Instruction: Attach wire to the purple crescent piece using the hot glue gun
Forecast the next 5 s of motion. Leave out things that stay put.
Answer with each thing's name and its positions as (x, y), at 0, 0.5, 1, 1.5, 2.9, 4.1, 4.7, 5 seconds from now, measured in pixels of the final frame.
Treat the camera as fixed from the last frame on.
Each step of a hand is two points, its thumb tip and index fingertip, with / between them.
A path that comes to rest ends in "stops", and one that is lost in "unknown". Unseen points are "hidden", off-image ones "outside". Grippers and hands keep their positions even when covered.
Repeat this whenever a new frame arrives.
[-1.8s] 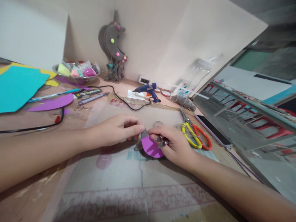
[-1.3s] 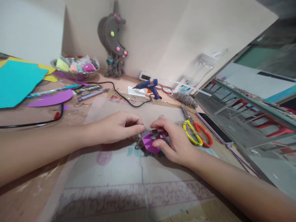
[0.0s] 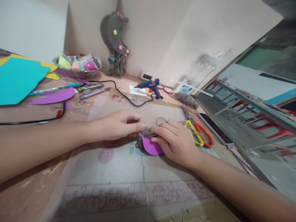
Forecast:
small metal thread snips: (151, 134) (151, 132) (149, 134) (148, 134) (148, 132) (162, 141) (163, 139) (164, 137)
right hand: (152, 137)/(151, 132) (153, 136)/(151, 131) (151, 137)/(149, 132) (151, 137)/(149, 132) (152, 137)/(151, 131) (154, 135)/(156, 138) (157, 133)/(157, 136) (158, 132)/(157, 136)

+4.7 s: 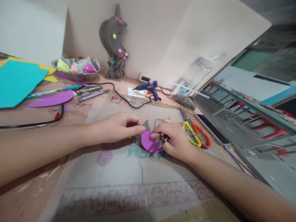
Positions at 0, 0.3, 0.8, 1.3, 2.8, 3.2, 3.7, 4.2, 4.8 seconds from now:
purple crescent with twine-wrapped tip: (151, 142) (151, 142) (152, 142) (151, 143) (148, 150) (147, 150) (149, 149) stops
small metal thread snips: (161, 140) (162, 139) (162, 138) (161, 140) (146, 136) (145, 136) (148, 135) (146, 138) (148, 135)
left hand: (146, 130)/(138, 137) (146, 130)/(139, 137) (145, 128)/(138, 136) (142, 132)/(139, 137) (142, 129)/(132, 133) stops
right hand: (156, 134)/(155, 138) (156, 133)/(155, 137) (156, 133)/(156, 137) (154, 134)/(154, 138) (148, 139)/(148, 135) (148, 140)/(149, 136) (150, 138)/(149, 134) (148, 141)/(147, 135) (152, 138)/(150, 134)

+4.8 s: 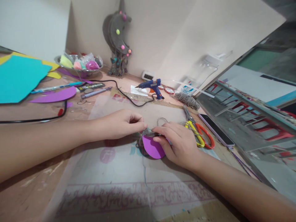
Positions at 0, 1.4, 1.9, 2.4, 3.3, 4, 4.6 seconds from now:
purple crescent with twine-wrapped tip: (153, 147) (155, 137) (155, 138) (154, 139) stops
small metal thread snips: (152, 134) (166, 134) (167, 135) (165, 136) stops
left hand: (147, 126)/(136, 133) (148, 126)/(145, 130) (146, 117)/(144, 120) (148, 128)/(142, 132) (143, 132)/(140, 133) (148, 131)/(140, 133) (148, 128)/(141, 133)
right hand: (155, 137)/(153, 133) (161, 131)/(159, 135) (160, 131)/(160, 136) (161, 133)/(157, 135) stops

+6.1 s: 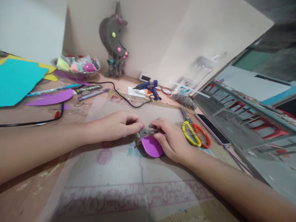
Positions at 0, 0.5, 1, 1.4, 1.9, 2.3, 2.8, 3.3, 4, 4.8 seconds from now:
small metal thread snips: (153, 131) (148, 133) (147, 133) (146, 134) (146, 135) (146, 135) (145, 135) (146, 134) (145, 134) (148, 133)
right hand: (154, 134)/(150, 128) (150, 137)/(147, 131) (149, 137)/(147, 131) (149, 138)/(147, 132) (149, 137)/(148, 133) (149, 137)/(148, 132) (150, 138)/(148, 133) (149, 137)/(149, 132) (150, 137)/(149, 132) (151, 135)/(150, 130)

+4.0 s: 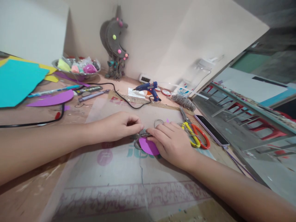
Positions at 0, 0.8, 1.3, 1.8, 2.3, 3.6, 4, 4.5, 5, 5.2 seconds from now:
purple crescent with twine-wrapped tip: (149, 146) (150, 146) (149, 146) (149, 146) (149, 145) (151, 136) (149, 139) stops
small metal thread snips: (145, 134) (148, 134) (146, 135) (145, 135) (145, 135) (162, 135) (159, 133) (149, 132) stops
left hand: (143, 127)/(135, 134) (143, 127)/(135, 134) (143, 127)/(135, 134) (143, 127)/(134, 134) (143, 126)/(134, 133) (140, 132)/(136, 135) (144, 125)/(136, 133) stops
right hand: (150, 138)/(149, 133) (151, 136)/(149, 131) (150, 138)/(149, 133) (149, 138)/(148, 133) (149, 139)/(148, 134) (152, 130)/(153, 133) (152, 136)/(153, 127) (151, 136)/(150, 131) stops

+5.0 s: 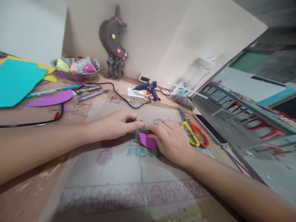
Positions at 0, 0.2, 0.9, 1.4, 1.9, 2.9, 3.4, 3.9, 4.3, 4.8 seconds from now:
purple crescent with twine-wrapped tip: (148, 140) (148, 140) (150, 136) (155, 138) (155, 128) (154, 126) (149, 119) (148, 118) (147, 120) (147, 115)
small metal thread snips: (147, 131) (147, 131) (153, 128) (162, 100) (102, 104) stops
blue hot glue gun: (148, 88) (148, 88) (148, 88) (148, 88) (149, 86) (170, 79) (174, 119) (168, 122) (167, 123) (166, 125)
left hand: (144, 125)/(134, 132) (144, 125)/(134, 133) (143, 122)/(135, 130) (144, 124)/(135, 131) (143, 117)/(133, 123) (142, 115)/(133, 123) (138, 109)/(129, 118) stops
right hand: (150, 135)/(149, 131) (150, 135)/(149, 131) (152, 132)/(151, 126) (163, 110)/(157, 100) (153, 92)/(153, 97) (166, 83)/(164, 90) (164, 123)/(160, 126) (160, 127)/(158, 131) (159, 127)/(159, 131) (157, 130)/(159, 132)

